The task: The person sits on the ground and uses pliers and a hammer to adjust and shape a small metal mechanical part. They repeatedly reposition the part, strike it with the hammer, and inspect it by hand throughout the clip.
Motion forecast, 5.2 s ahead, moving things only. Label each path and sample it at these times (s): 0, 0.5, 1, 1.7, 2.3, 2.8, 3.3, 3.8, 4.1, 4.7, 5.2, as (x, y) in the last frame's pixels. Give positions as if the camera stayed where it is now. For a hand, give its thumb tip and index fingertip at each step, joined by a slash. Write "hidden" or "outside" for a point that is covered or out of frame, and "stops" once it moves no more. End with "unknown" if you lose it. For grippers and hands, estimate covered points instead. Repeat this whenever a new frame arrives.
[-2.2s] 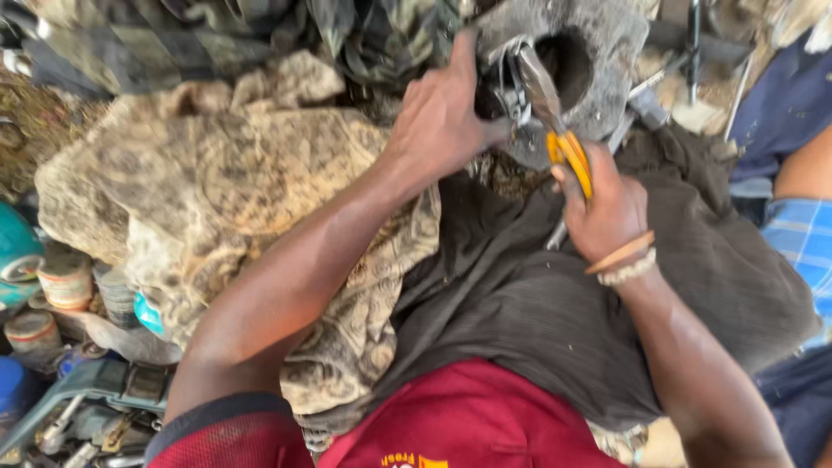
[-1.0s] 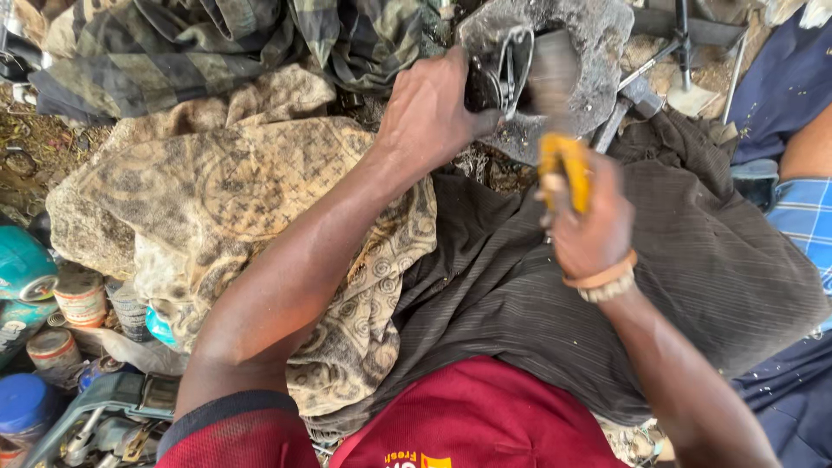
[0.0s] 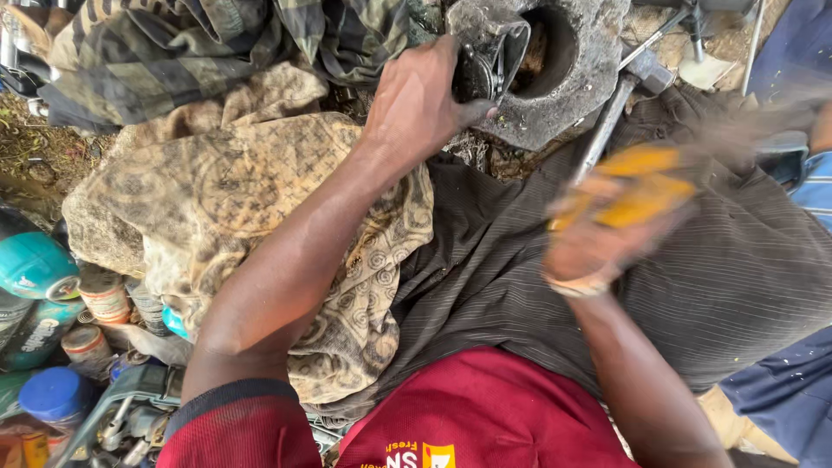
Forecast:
yellow-handled pliers: (676, 169) (527, 128) (567, 124) (544, 225) (534, 128) (568, 147) (653, 154) (702, 100) (758, 102) hidden hidden
small silver metal housing: (491, 62) (489, 67) (484, 54) (479, 180) (512, 61) (511, 76) (514, 58) (505, 63) (515, 54) (533, 28) (507, 68)
left hand: (484, 113)/(446, 69) (483, 112)/(451, 61) (469, 104)/(436, 61) (483, 212)/(448, 171) (503, 118)/(461, 57) (505, 118)/(476, 56) (496, 111)/(467, 43) (500, 105)/(462, 34) (508, 104)/(459, 48) (528, 93)/(475, 36) (515, 122)/(453, 38)
right hand: (567, 176)/(587, 159) (526, 179)/(542, 159) (533, 173)/(548, 155) (526, 251)/(532, 236) (521, 175)/(534, 161) (553, 202)/(574, 166) (587, 189)/(599, 175) (707, 172)/(727, 154) (753, 127)/(776, 115) unknown

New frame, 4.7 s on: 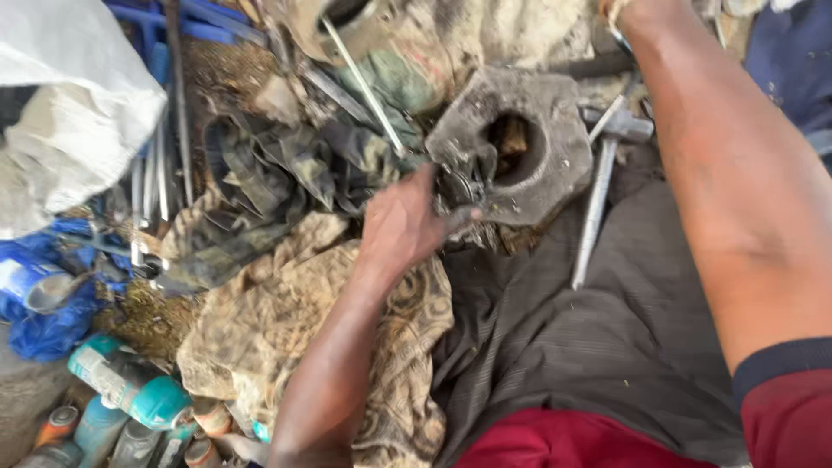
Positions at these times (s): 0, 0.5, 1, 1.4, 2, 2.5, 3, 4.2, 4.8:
small silver metal housing: (465, 175) (456, 207) (439, 195) (440, 197) (444, 201) (443, 206) (441, 188) (494, 219) (492, 221)
thin metal pin: hidden hidden (495, 210) (485, 204) (480, 201) (489, 201) hidden hidden hidden
left hand: (475, 224)/(424, 192) (471, 249)/(412, 192) (448, 237)/(395, 189) (442, 240)/(403, 210) (457, 235)/(405, 206) (450, 239)/(414, 200) (443, 202)/(400, 188) (492, 245)/(451, 204) (498, 250)/(454, 199)

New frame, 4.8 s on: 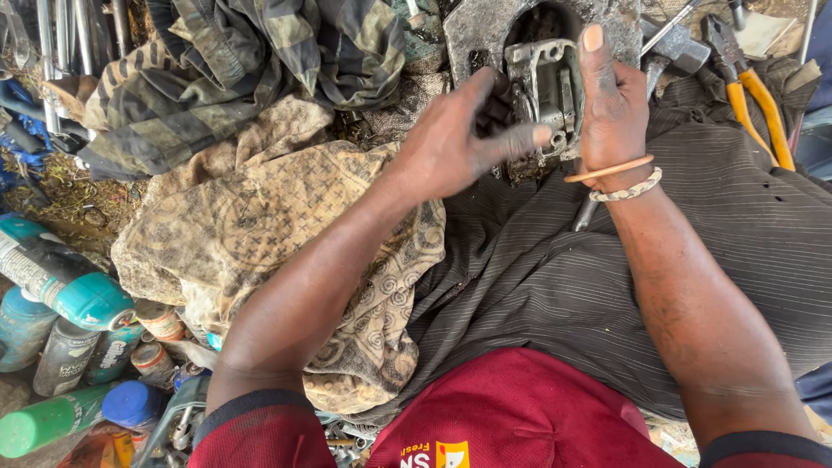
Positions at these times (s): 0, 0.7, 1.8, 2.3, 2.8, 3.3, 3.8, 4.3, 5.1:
small silver metal housing: (541, 99) (528, 76) (490, 59) (497, 54) (497, 45) (531, 37) (654, 155) (462, 53) (540, 32)
left hand: (550, 132)/(494, 67) (523, 114)/(472, 58) (500, 107)/(455, 9) (501, 117)/outside (504, 109)/outside (537, 110)/(420, 5) (711, 224)/(582, 123) (545, 115)/(372, 6) (570, 87)/outside
right hand: (601, 42)/(587, 106) (590, 45)/(571, 56) (583, 37)/(601, 14) (640, 32)/(649, 5) outside (706, 83)/(709, 46) (776, 111)/(775, 89) (654, 155)/(671, 123) outside

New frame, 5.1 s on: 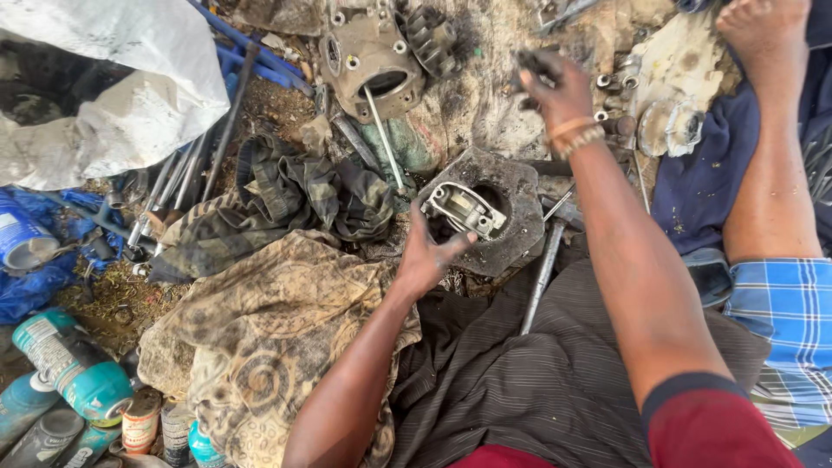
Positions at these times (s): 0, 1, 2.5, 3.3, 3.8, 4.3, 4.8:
small silver metal housing: (463, 212) (445, 206) (550, 356) (538, 338) (541, 318) (549, 303) (430, 291)
dark domed metal cover: hidden (673, 93) (558, 326) (565, 322) (563, 305) (571, 302) (457, 305)
left hand: (480, 235)/(408, 192) (457, 233)/(393, 205) (571, 388)/(529, 319) (581, 355)/(549, 301) (560, 339)/(556, 307) (570, 318)/(555, 294) (452, 304)/(440, 281)
right hand: (525, 81)/(529, 63) (606, 150)/(590, 120) (565, 331)/(572, 300) (610, 356)/(588, 288) (619, 318)/(576, 292) (629, 304)/(563, 292) (596, 432)/(624, 406)

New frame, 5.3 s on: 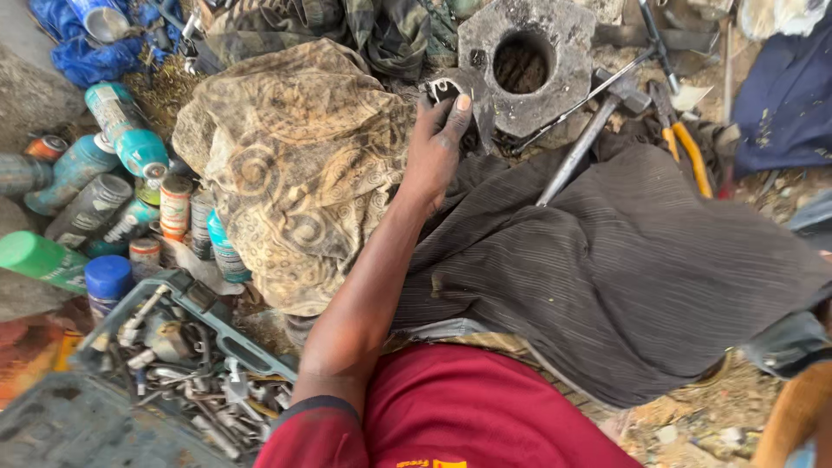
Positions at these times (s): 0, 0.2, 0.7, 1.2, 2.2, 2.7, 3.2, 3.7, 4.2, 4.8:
small silver metal housing: (445, 96) (447, 98) (504, 51) (531, 31) outside outside outside (531, 13) hidden hidden
dark domed metal cover: (476, 107) (478, 109) (530, 50) (544, 28) outside (537, 12) (508, 34) outside (504, 20) (502, 7)
left hand: (462, 109)/(453, 102) (465, 111)/(456, 102) (523, 65)/(522, 68) outside outside outside outside (517, 23)/outside (520, 57)/outside (513, 53)/outside
right hand: (556, 182)/(593, 148) (564, 171)/(603, 140) (522, 113)/(540, 49) (552, 47)/(560, 8) (521, 23)/outside (499, 48)/(536, 2) (502, 60)/(532, 6) (491, 46)/outside (536, 29)/(525, 28) (531, 23)/(520, 17)

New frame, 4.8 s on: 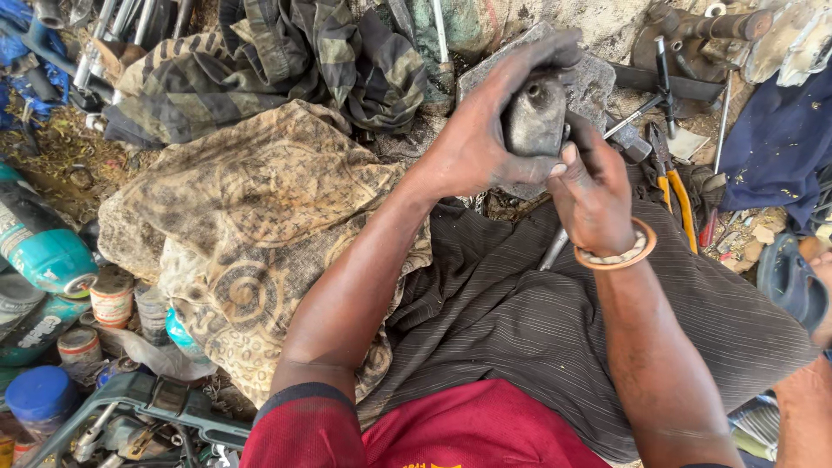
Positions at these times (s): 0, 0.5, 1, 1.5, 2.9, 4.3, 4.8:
small silver metal housing: hidden hidden (547, 169) (534, 103) (544, 113) stops
dark domed metal cover: (536, 117) (531, 108) (548, 136) hidden hidden hidden hidden
left hand: (550, 180)/(564, 43) (556, 159)/(559, 47) (557, 144)/(547, 106) (498, 73)/(498, 75) (499, 79)/(511, 104) (500, 97)/(510, 99) (519, 97)/(502, 77)
right hand: (572, 145)/(548, 115) (563, 142)/(547, 119) (600, 111)/(535, 135) (537, 148)/(578, 96) (561, 131)/(582, 104) (557, 134)/(573, 102) (578, 122)/(579, 95)

